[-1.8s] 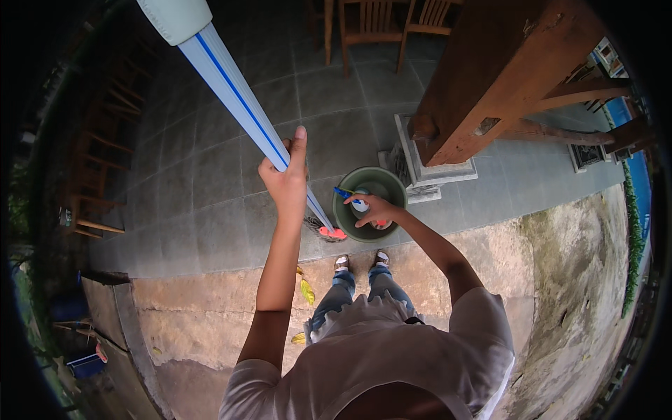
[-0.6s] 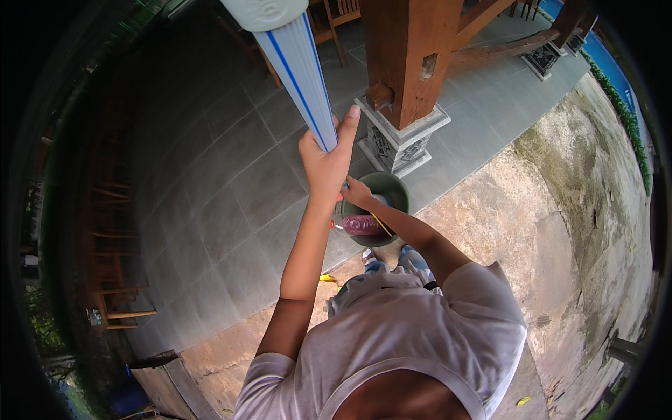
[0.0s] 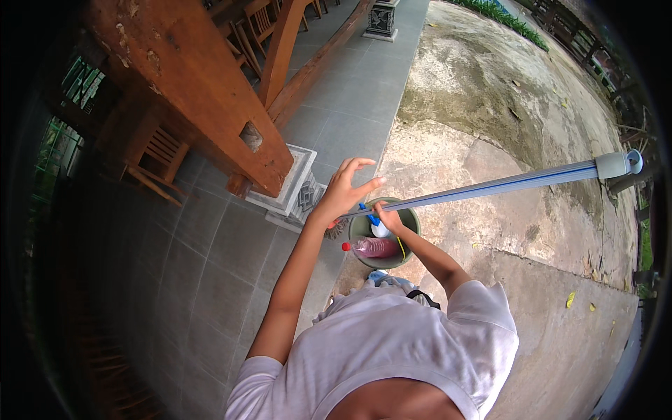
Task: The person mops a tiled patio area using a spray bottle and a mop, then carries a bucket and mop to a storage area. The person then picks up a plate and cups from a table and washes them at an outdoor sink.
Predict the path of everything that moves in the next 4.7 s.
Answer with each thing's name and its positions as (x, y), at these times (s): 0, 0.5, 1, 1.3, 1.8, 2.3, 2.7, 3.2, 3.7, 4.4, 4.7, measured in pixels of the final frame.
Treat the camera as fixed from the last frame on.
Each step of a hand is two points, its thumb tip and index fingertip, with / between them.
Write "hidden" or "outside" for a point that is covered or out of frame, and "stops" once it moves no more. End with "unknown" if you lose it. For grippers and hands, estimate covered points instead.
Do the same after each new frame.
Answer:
mop with blue striped handle and red head: (404, 204) (477, 170) (505, 122) (502, 83) (460, 29) (436, 6) outside outside outside outside outside
green bucket holding bottles: (384, 233) (459, 190) (488, 136) (495, 92) (495, 54) (498, 42) (495, 32) (488, 17) (480, 4) outside outside
left hand: (381, 182)/(372, 164) (325, 248)/(321, 252) (360, 165)/(359, 168) (478, 78)/(478, 73) (464, 27)/(461, 30) (437, 4)/(439, 8) outside/(442, 1) outside outside outside outside
right hand: (376, 204)/(374, 211) (466, 162)/(463, 167) (500, 117)/(499, 121) (503, 78)/(502, 83) (501, 46)/(504, 49) (503, 34)/(504, 38) (500, 26)/(501, 29) (490, 11)/(491, 15) (485, 1)/(486, 4) outside outside

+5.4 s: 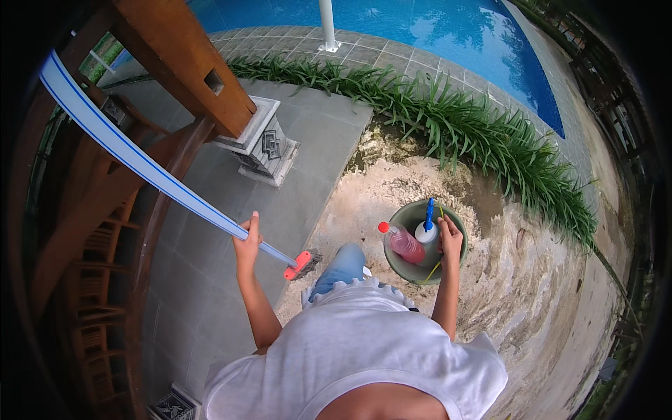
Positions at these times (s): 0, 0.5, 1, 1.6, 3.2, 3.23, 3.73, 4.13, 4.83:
mop with blue striped handle and red head: (244, 234) (267, 95) (249, 43) (205, 35) (122, 71) (121, 71) (110, 73) (107, 74) (97, 74)
green bucket holding bottles: (424, 241) (405, 103) (358, 35) (277, 13) (159, 37) (158, 38) (143, 46) (133, 50) (120, 56)
left hand: (255, 212)/(253, 236) (277, 84)/(278, 97) (254, 37)/(256, 43) (200, 33)/(208, 35) (123, 70)/(124, 70) (122, 70)/(124, 70) (110, 72)/(112, 72) (108, 72)/(108, 73) (98, 73)/(99, 73)
right hand: (441, 219)/(445, 215) (421, 79)/(417, 82) (355, 22)/(355, 27) (274, 2)/(274, 7) (158, 30)/(159, 33) (157, 31)/(158, 33) (142, 42)/(143, 44) (134, 45)/(135, 46) (120, 53)/(121, 55)

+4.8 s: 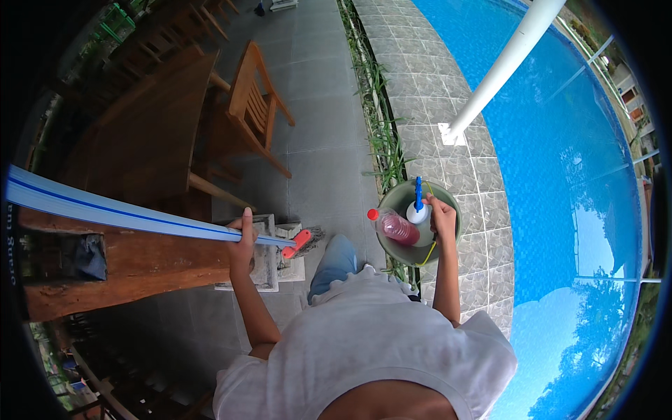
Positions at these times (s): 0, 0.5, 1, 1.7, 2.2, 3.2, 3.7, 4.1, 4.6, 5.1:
mop with blue striped handle and red head: (236, 235) (245, 62) (255, 7) outside outside outside outside outside outside outside
green bucket holding bottles: (417, 223) (377, 76) (346, 12) outside outside outside outside outside outside outside
blue broom with black bristles: (261, 4) (261, 4) (261, 4) (261, 4) (261, 4) outside outside outside outside outside
left hand: (247, 211)/(247, 238) (257, 52)/(252, 64) (261, 1)/(259, 8) outside outside outside outside outside outside outside
right hand: (430, 195)/(424, 204) (397, 53)/(394, 60) (350, 0)/(348, 5) outside outside outside outside outside outside outside

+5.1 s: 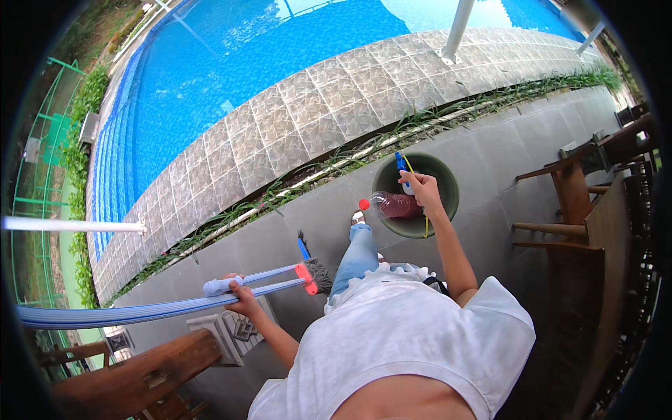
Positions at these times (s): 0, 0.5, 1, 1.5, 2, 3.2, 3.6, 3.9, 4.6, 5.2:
mop with blue striped handle and red head: (231, 298) (345, 83) (474, 14) (539, 19) (570, 29) (608, 56) hidden hidden hidden hidden
green bucket holding bottles: (415, 194) (520, 166) (563, 130) (586, 100) (604, 95) (626, 110) (629, 108) (629, 105) (632, 102) hidden
blue broom with black bristles: (257, 276) (348, 114) (457, 43) (520, 37) (554, 44) (597, 62) (605, 67) (608, 68) (613, 69) (615, 70)
left hand: (231, 279)/(233, 277) (362, 73)/(353, 77) (481, 9)/(477, 11) (545, 18)/(538, 17) (574, 30)/(570, 30) unknown
right hand: (404, 172)/(403, 183) (539, 146)/(532, 152) (576, 124)/(571, 126) (596, 101)/(592, 102) (610, 95)/(608, 95) (630, 111)/(628, 111) stops

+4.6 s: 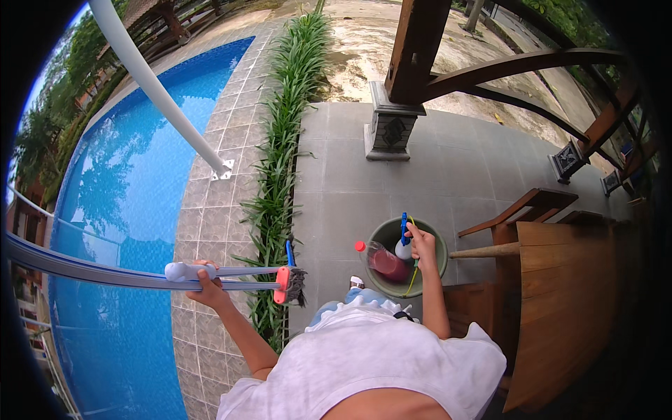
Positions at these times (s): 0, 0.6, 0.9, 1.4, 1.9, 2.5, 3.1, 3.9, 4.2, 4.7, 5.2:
mop with blue striped handle and red head: (202, 285) (241, 92) (263, 47) (298, 12) outside (407, 3) (464, 16) (513, 34) (531, 45) (554, 59) (571, 77)
green bucket holding bottles: (406, 257) (358, 104) (348, 63) (359, 36) (394, 30) (439, 43) (482, 53) (530, 72) (546, 79) (566, 93) (583, 108)
blue broom with black bristles: (236, 271) (263, 89) (280, 47) (309, 13) (351, 1) (414, 10) (469, 23) (517, 40) (533, 50) (556, 64) (574, 82)
left hand: (199, 267)/(204, 263) (244, 80)/(242, 89) (267, 40)/(264, 48) (300, 7)/(297, 13) outside (412, 2)/(411, 4) (468, 16)/(467, 18) (516, 34)/(514, 35) (533, 46)/(532, 47) (556, 60)/(555, 60) (573, 77)/(571, 77)
right hand: (411, 225)/(407, 237) (365, 88)/(367, 92) (353, 53)/(355, 56) (365, 32)/(365, 34) (404, 27)/(402, 28) (446, 44)/(442, 44) (490, 56)/(487, 55) (537, 76)/(535, 75) (553, 82)/(552, 82) (571, 96)/(570, 95) (588, 112)/(587, 111)

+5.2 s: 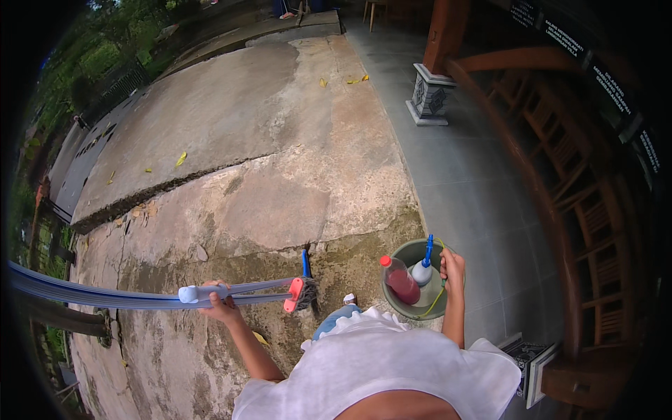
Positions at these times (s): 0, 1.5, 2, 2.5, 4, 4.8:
mop with blue striped handle and red head: (213, 302) (294, 26) (299, 13) (301, 10) outside outside
green bucket holding bottles: (421, 278) (369, 45) (358, 27) (350, 19) outside outside
blue broom with black bristles: (250, 287) (305, 29) (306, 15) (307, 11) outside outside
left hand: (211, 290)/(211, 286) (294, 22)/(292, 27) (299, 10)/(297, 14) (301, 8)/(300, 11) outside outside
right hand: (443, 251)/(443, 259) (377, 38)/(378, 40) (363, 23)/(364, 24) (356, 14)/(356, 16) outside outside

